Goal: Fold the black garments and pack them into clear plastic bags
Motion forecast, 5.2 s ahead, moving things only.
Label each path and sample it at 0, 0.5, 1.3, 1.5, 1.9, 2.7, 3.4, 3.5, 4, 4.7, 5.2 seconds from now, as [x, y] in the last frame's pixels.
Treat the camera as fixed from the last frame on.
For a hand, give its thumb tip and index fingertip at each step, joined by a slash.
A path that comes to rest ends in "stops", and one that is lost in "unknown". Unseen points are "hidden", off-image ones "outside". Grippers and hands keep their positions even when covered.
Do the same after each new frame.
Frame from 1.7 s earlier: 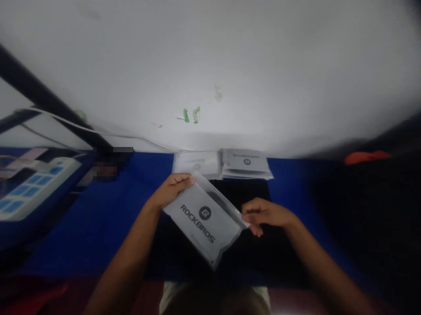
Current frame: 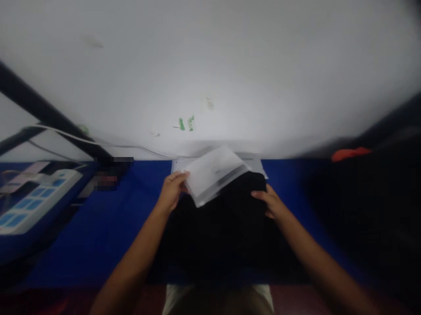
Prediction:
frosted Rockbros zip bag: [213, 173] [196, 167] stops
frosted Rockbros zip bag: [255, 165] [255, 165] [255, 165] [255, 165] [255, 165] [255, 165] [255, 165] [255, 165] [243, 166] [234, 229] [216, 266]
black garment: [237, 197] [235, 206] [251, 224] [249, 226] [219, 228] [229, 219] [226, 234] stops
left hand: [190, 173]/[190, 176] [181, 159]/[177, 157] [266, 230]/[256, 209] [243, 215]/[245, 212] [167, 219]/[167, 215] [211, 188]/[207, 185] [208, 264]/[207, 245] [214, 295]/[211, 251] [232, 249]/[230, 211] [203, 175]/[213, 182] [217, 199]/[216, 204]
right hand: [250, 193]/[249, 184] [247, 210]/[241, 201] [270, 212]/[261, 208] [263, 219]/[257, 209] [272, 221]/[268, 207] [265, 191]/[262, 189] [271, 237]/[265, 227] [265, 227]/[259, 226] [241, 174]/[243, 176] [255, 203]/[250, 202] [228, 224]/[233, 233]

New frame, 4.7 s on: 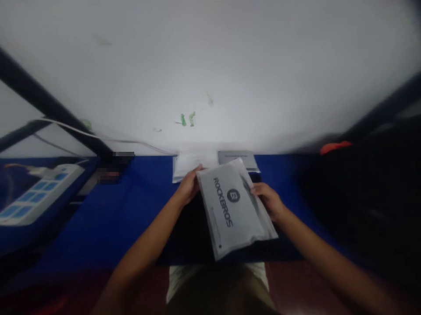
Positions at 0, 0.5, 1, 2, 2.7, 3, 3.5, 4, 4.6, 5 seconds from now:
frosted Rockbros zip bag: [234, 207] [222, 235] [212, 222] [214, 224] [213, 176] [197, 161] stops
black garment: hidden hidden hidden hidden [241, 191] [235, 201] [243, 201] [246, 206] [226, 213] [228, 214]
left hand: [204, 166]/[213, 174] [217, 187]/[216, 194] [206, 180]/[203, 187] [208, 184]/[207, 191] [192, 177]/[190, 179] [184, 150]/[182, 149] [235, 186]/[234, 175] [250, 202]/[239, 188] [193, 195]/[203, 191] [209, 208]/[210, 192]
right hand: [251, 190]/[247, 190] [228, 208]/[232, 216] [224, 203]/[233, 213] [223, 231]/[221, 229] [248, 188]/[246, 180] [245, 200]/[245, 190] [251, 201]/[243, 189] [262, 197]/[259, 192] [265, 211]/[258, 196] [261, 219]/[254, 196]

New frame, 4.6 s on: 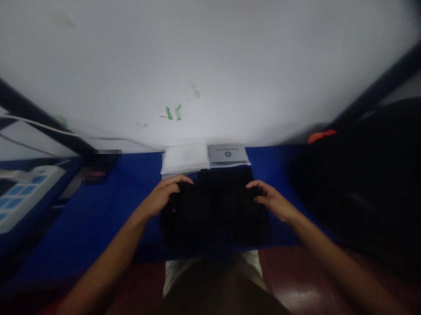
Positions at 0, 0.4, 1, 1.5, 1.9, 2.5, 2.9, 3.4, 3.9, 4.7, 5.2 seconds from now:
frosted Rockbros zip bag: [228, 154] [228, 154] [228, 154] [228, 154] [228, 154] [227, 153] [238, 147] [237, 170] [233, 214] [226, 216] [204, 199]
left hand: [181, 190]/[193, 185] [199, 202]/[200, 186] [197, 169]/[196, 169] [196, 196]/[195, 197] [193, 229]/[189, 224] [189, 196]/[190, 187] [184, 179]/[184, 174] [198, 159]/[202, 157] [212, 182]/[209, 190] [213, 180]/[208, 188] [195, 167]/[192, 174]
right hand: [255, 201]/[248, 187] [252, 209]/[245, 188] [247, 168]/[247, 162] [247, 198]/[243, 193] [252, 195]/[253, 199] [246, 163]/[245, 160] [262, 140]/[260, 140] [254, 142]/[254, 139] [214, 180]/[213, 180] [216, 181]/[221, 186] [227, 182]/[225, 183]

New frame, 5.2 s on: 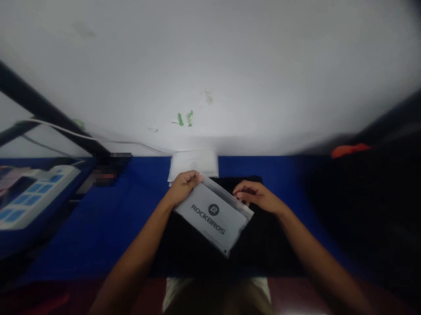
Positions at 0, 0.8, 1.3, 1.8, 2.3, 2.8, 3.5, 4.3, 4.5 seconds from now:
frosted Rockbros zip bag: [212, 214] [235, 195] [226, 174] [228, 172] [199, 161] [193, 166] stops
black garment: hidden hidden [250, 190] [252, 189] [246, 199] [234, 206] [242, 220] [249, 221] [251, 222]
left hand: [204, 177]/[201, 184] [207, 176]/[210, 185] [206, 177]/[204, 183] [203, 176]/[202, 185] [180, 159]/[176, 162] [214, 169]/[211, 165] [238, 209]/[232, 195] [267, 234]/[258, 207] [255, 218]/[260, 205]
right hand: [238, 197]/[236, 197] [245, 189]/[240, 185] [253, 176]/[252, 172] [259, 171]/[257, 167] [255, 174]/[249, 172] [242, 184]/[238, 179] [250, 198]/[244, 194] [269, 208]/[263, 197] [267, 233]/[261, 196]

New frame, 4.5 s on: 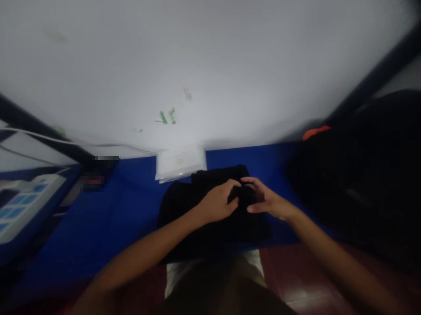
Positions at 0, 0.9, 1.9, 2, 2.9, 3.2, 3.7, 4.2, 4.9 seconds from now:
black garment: [236, 203] [214, 209] [218, 209] [218, 210] [216, 213] stops
left hand: [239, 199]/[243, 187] [175, 204]/[174, 187] [196, 199]/[193, 196] [193, 197]/[193, 196] [203, 242]/[207, 207] [220, 212]/[219, 184] [220, 201]/[216, 178] stops
right hand: [249, 210]/[243, 180] [255, 200]/[250, 181] [244, 191]/[240, 181] [244, 190]/[241, 183] [245, 227]/[254, 228] [223, 195]/[221, 187] [218, 196]/[217, 176] [222, 197]/[219, 178] [222, 198]/[219, 178]

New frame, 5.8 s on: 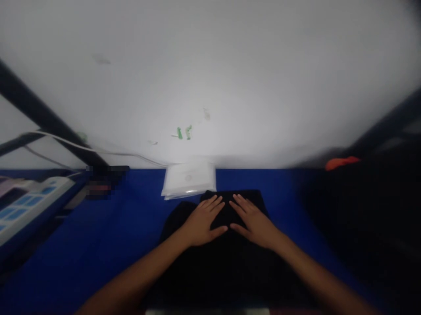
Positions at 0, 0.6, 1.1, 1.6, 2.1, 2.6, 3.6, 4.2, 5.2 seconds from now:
black garment: [224, 247] [224, 247] [224, 247] [224, 247] [220, 247] [224, 235] [217, 241] [229, 254] [238, 220]
left hand: [227, 230]/[227, 204] [227, 230]/[227, 205] [223, 234]/[224, 210] [166, 297]/[178, 287] [166, 266]/[171, 267] [203, 203]/[202, 198] [168, 239]/[163, 226] [222, 257]/[228, 239] [232, 216]/[225, 187]

